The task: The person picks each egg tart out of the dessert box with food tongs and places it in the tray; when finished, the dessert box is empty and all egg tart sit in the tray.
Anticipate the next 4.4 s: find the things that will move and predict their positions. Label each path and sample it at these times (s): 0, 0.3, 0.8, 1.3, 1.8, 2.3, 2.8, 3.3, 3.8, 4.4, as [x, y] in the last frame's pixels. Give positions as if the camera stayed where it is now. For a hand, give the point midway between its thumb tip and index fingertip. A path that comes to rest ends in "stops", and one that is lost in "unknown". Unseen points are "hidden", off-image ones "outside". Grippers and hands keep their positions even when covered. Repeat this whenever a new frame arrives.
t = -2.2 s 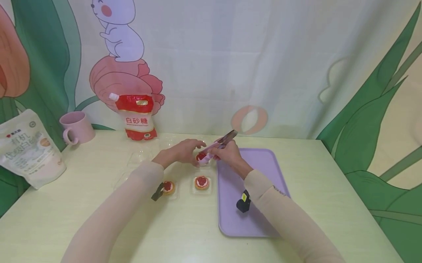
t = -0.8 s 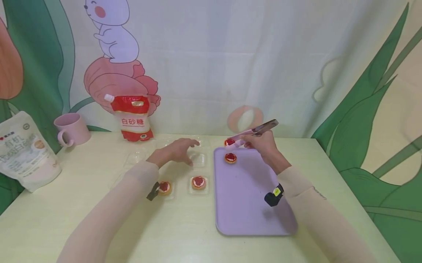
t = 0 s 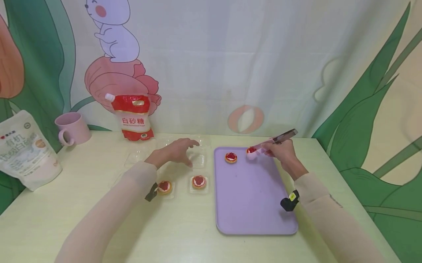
pink-tipped metal food tongs: [273, 142] [272, 144] [272, 144] [275, 142] [269, 138] [250, 149] [227, 160] [220, 161] stops
left hand: [197, 153] [198, 153] [197, 153] [197, 153] [191, 151] [195, 170] [198, 175] stops
right hand: [261, 142] [262, 145] [261, 146] [262, 143] [256, 140] [238, 150] [219, 162] [213, 163] stops

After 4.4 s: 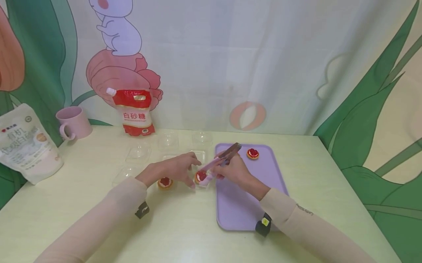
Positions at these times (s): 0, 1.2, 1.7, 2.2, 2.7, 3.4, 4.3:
pink-tipped metal food tongs: [220, 159] [253, 150] [252, 151] [252, 150] [254, 144] [239, 145] [193, 156]
egg tart with red topping: [201, 177] [232, 168] stops
left hand: [199, 172] [199, 172] [199, 172] [199, 172] [199, 171] [180, 168] [168, 176]
right hand: [213, 162] [242, 154] [242, 155] [241, 152] [243, 146] [228, 147] [187, 159]

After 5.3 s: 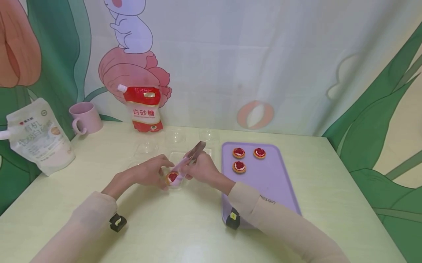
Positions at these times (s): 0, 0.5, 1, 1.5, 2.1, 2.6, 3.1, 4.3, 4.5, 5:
pink-tipped metal food tongs: [189, 159] [193, 156] [230, 139] [280, 140] [281, 151] [280, 150] [286, 148] [326, 160] [326, 161] [315, 159]
egg tart with red topping: [173, 178] [176, 174] [206, 154] [254, 153] [259, 166] stops
right hand: [185, 163] [188, 159] [221, 142] [266, 142] [269, 152] [269, 152] [272, 150] [312, 154] [310, 155] [316, 154]

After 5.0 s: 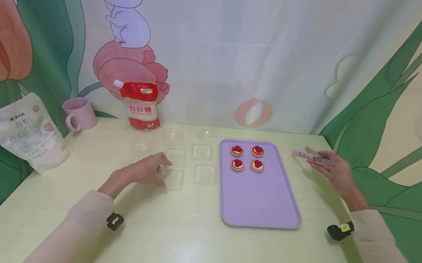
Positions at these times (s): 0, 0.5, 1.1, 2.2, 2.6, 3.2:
pink-tipped metal food tongs: [313, 158] [310, 165] [307, 169] [309, 172] stops
right hand: [314, 152] [302, 164] [298, 163] [301, 166] stops

